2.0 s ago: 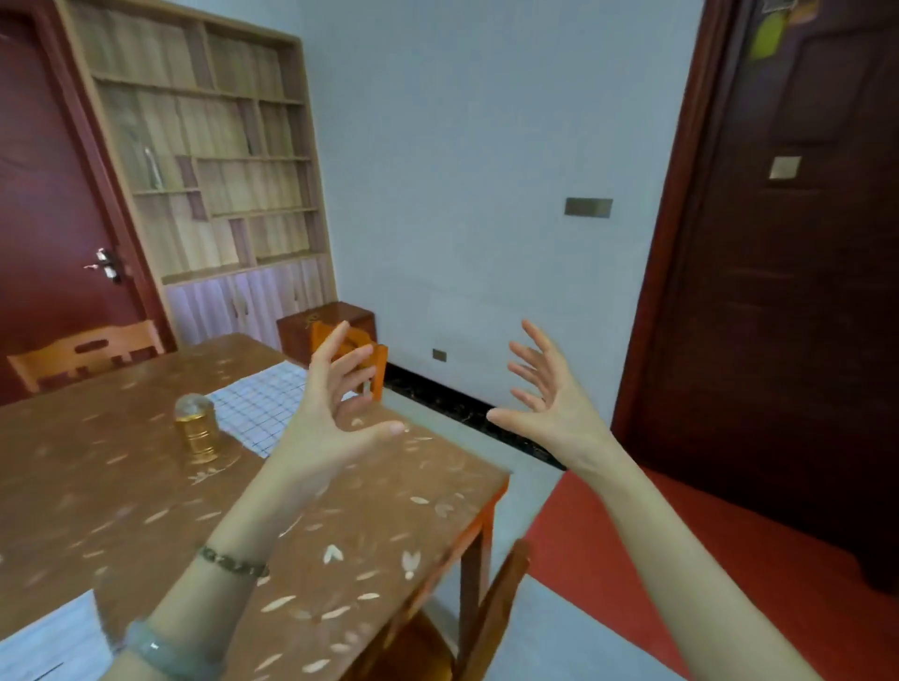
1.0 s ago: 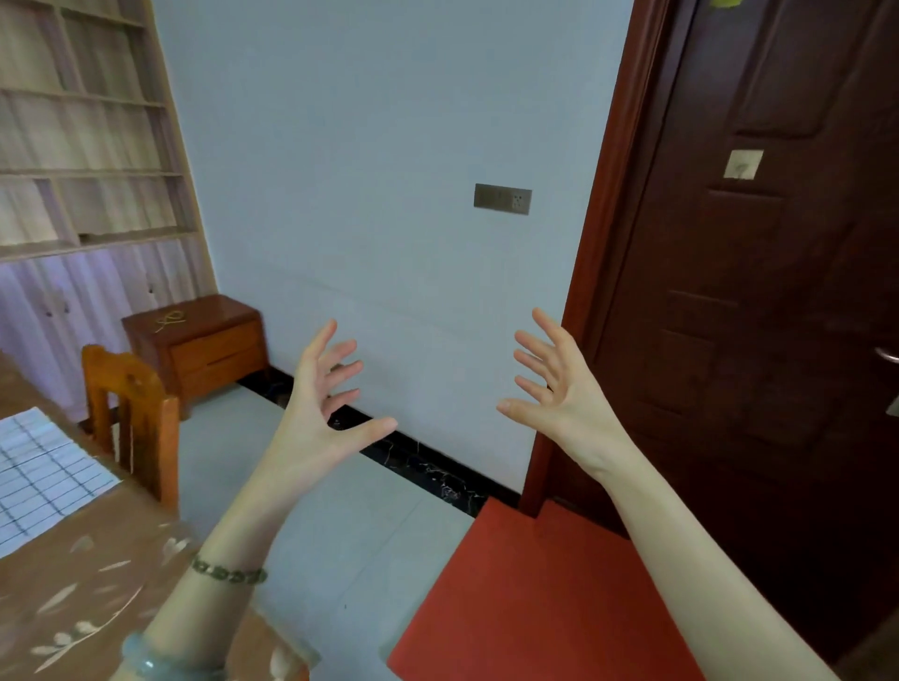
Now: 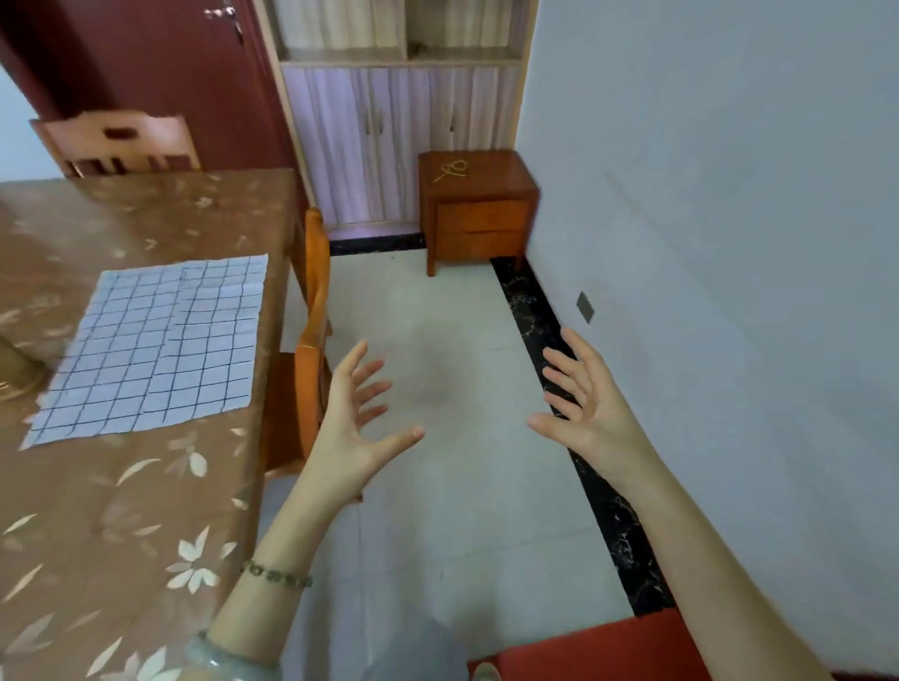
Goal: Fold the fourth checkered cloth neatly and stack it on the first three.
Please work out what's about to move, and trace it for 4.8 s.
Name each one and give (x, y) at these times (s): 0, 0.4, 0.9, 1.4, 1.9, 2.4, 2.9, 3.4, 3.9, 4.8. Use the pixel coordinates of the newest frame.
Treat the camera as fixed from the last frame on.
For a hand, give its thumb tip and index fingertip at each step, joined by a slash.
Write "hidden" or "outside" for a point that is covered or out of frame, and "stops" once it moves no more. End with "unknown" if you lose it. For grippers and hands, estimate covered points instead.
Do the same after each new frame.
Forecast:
white checkered cloth: (162, 344) (162, 344) (162, 344) (162, 344) (162, 344) (162, 344) (183, 350) (151, 329) (184, 312) (207, 341)
left hand: (425, 429)/(370, 336) (356, 292)/(295, 241) (252, 232)/(182, 211) (196, 234)/(117, 238) (146, 292)/(67, 310) (83, 388)/(38, 435) (64, 414)/(19, 454) (10, 397)/(6, 398) (135, 380)/(131, 370) (179, 330)/(153, 348)
right hand: (525, 422)/(559, 333) (411, 266)/(424, 208) (284, 200)/(274, 152) (213, 192)/(175, 164) (155, 213)/(111, 201) (128, 262)/(105, 253) (119, 280)/(109, 279) (102, 253)/(88, 253) (184, 234)/(173, 232) (180, 313)/(155, 320)

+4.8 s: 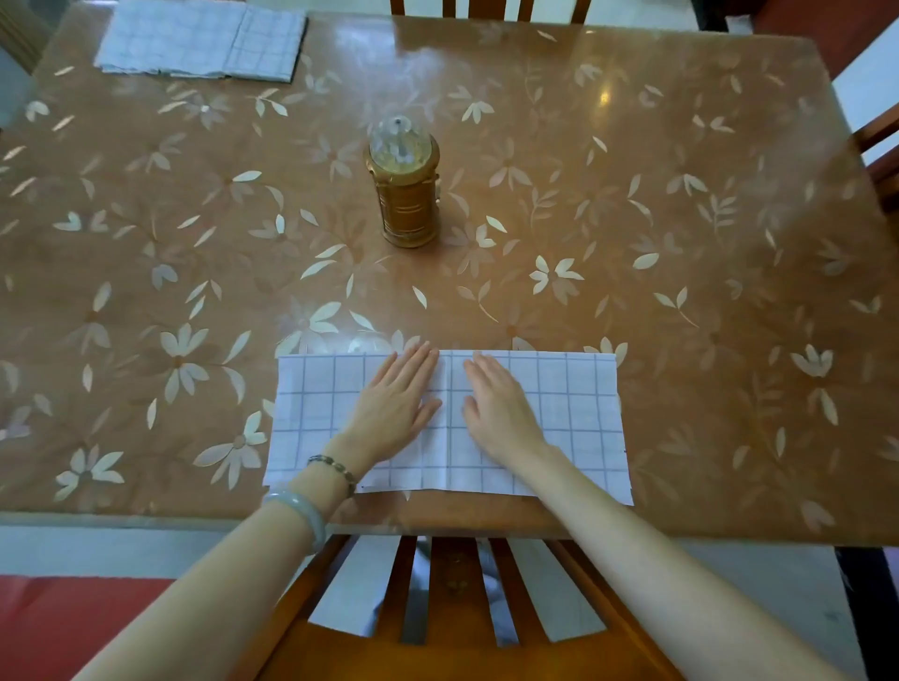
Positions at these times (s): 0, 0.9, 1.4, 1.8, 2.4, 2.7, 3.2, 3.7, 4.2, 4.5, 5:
white checkered cloth: (449, 421) (453, 424) (453, 422) (455, 415) (374, 425) (374, 423) (365, 427) stops
left hand: (436, 399)/(426, 361) (378, 396)/(342, 339) (453, 466)/(448, 356) (457, 467)/(447, 354) (273, 353)/(312, 373) (324, 427)/(299, 401) (293, 428)/(275, 438) (339, 398)/(319, 370) (423, 454)/(402, 370) (425, 460)/(403, 367) (357, 460)/(349, 359)
right hand: (471, 394)/(468, 358) (576, 378)/(584, 350) (593, 382)/(604, 381) (601, 361)/(584, 362) (328, 383)/(331, 387) (302, 389)/(310, 393) (428, 381)/(424, 353) (428, 388)/(436, 367) (433, 443)/(450, 391) (429, 468)/(451, 422) (439, 407)/(451, 393)

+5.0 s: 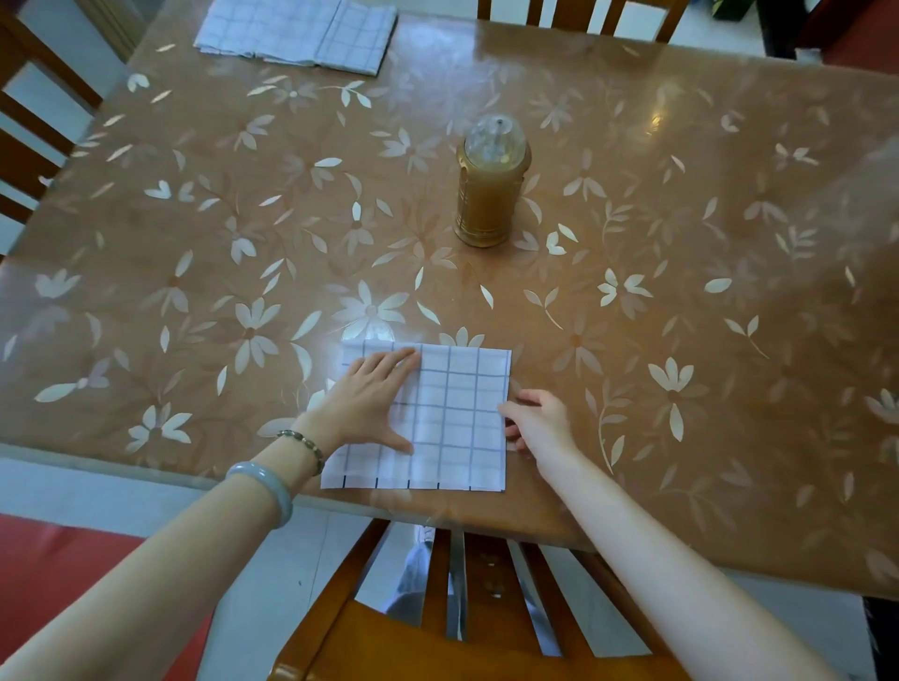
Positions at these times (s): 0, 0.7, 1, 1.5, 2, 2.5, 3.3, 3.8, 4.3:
white checkered cloth: (421, 417) (379, 414) (372, 411) (374, 412) (379, 413) (377, 416) (376, 415) (373, 437) (300, 501)
left hand: (414, 450)/(415, 349) (398, 414)/(405, 384) (324, 360)/(337, 381) (347, 383)/(338, 381) (343, 403)/(371, 375) (380, 443)/(387, 358) (387, 366)/(389, 343) (394, 384)/(377, 373) (187, 537)/(203, 521)
right hand: (502, 407)/(513, 395) (379, 400)/(390, 405) (355, 403)/(370, 410) (398, 388)/(393, 381) (429, 369)/(425, 368) (413, 411)/(424, 384) (409, 460)/(409, 461) (400, 443)/(437, 396) (376, 495)/(371, 466)

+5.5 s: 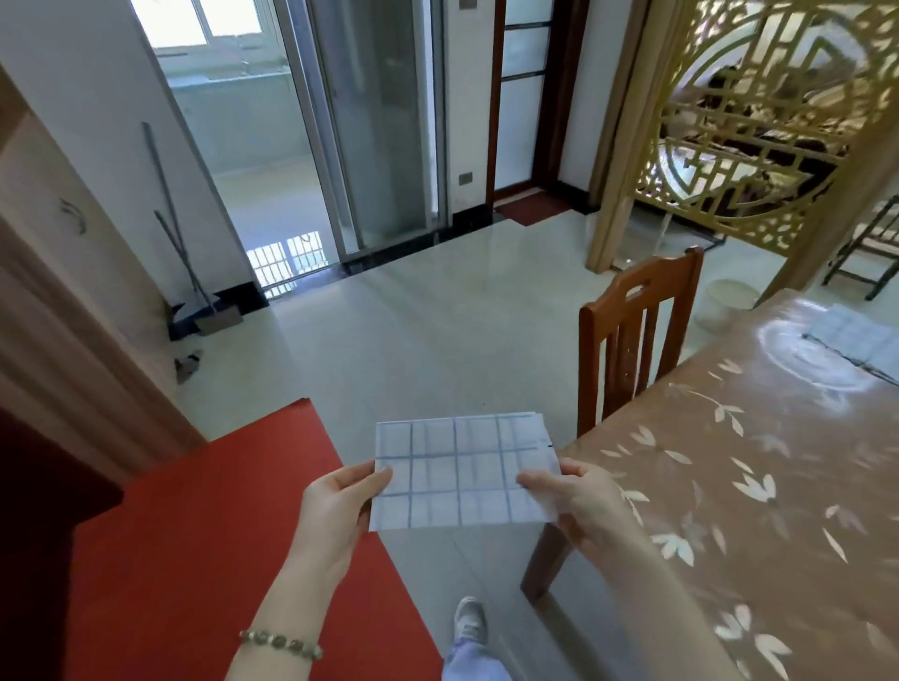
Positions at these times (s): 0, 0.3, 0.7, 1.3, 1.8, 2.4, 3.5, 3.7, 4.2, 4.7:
white checkered cloth: (464, 470) (464, 345) (489, 270) (557, 205) (648, 186) (745, 205) (785, 315) stops
left hand: (391, 476)/(395, 467) (414, 335)/(414, 330) (442, 263)/(451, 261) (529, 186)/(536, 181) (625, 172)/(634, 168) (739, 185)/(743, 189) (800, 297)/(802, 294) (802, 299)/(806, 295) (822, 298)/(829, 304) outside
right hand: (513, 478)/(519, 468) (500, 346)/(505, 345) (517, 266)/(524, 264) (576, 211)/(576, 211) (664, 188)/(665, 185) (746, 207)/(750, 209) (773, 313)/(770, 309) (775, 315)/(775, 309) (788, 315)/(785, 319) (859, 306)/(862, 317)

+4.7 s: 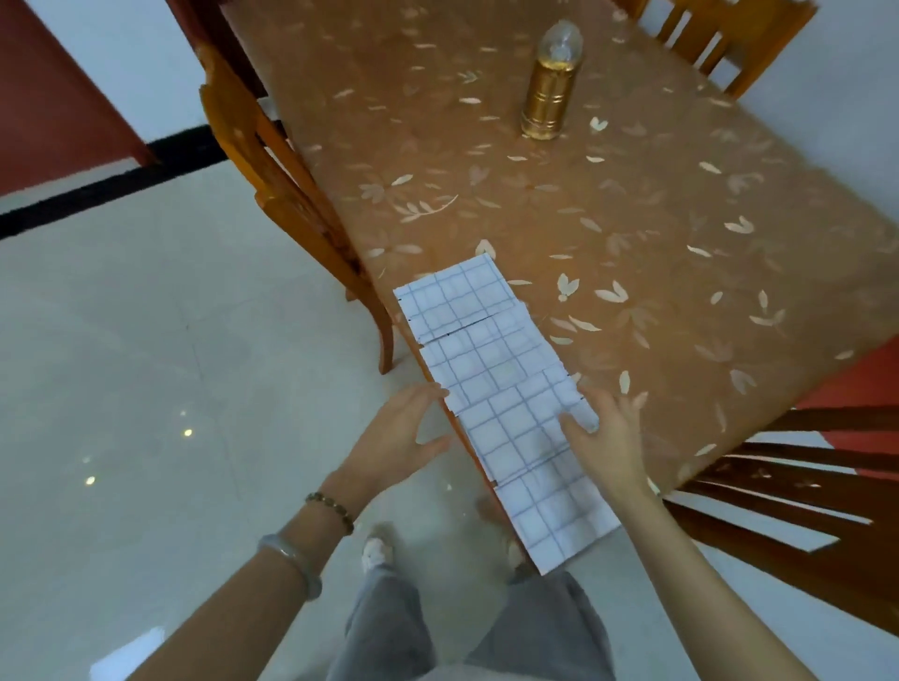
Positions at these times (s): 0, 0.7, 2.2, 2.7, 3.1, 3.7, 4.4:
white checkered cloth: (558, 508) (558, 508) (558, 508) (558, 508) (558, 508) (569, 496) (563, 479)
folded white checkered cloth: (454, 296) (454, 296) (449, 287) (442, 278) stops
left hand: (451, 435)/(444, 389) (455, 393)/(474, 313) (444, 348)/(464, 329) (458, 359)/(486, 336) (461, 376)/(484, 356) (451, 326)/(469, 300) (447, 335)/(464, 303)
right hand: (563, 417)/(575, 394) (540, 446)/(610, 432) (463, 384)/(490, 394) (473, 410)/(503, 415) (476, 428)/(503, 438) (500, 443)/(530, 455) (490, 439)/(537, 457)

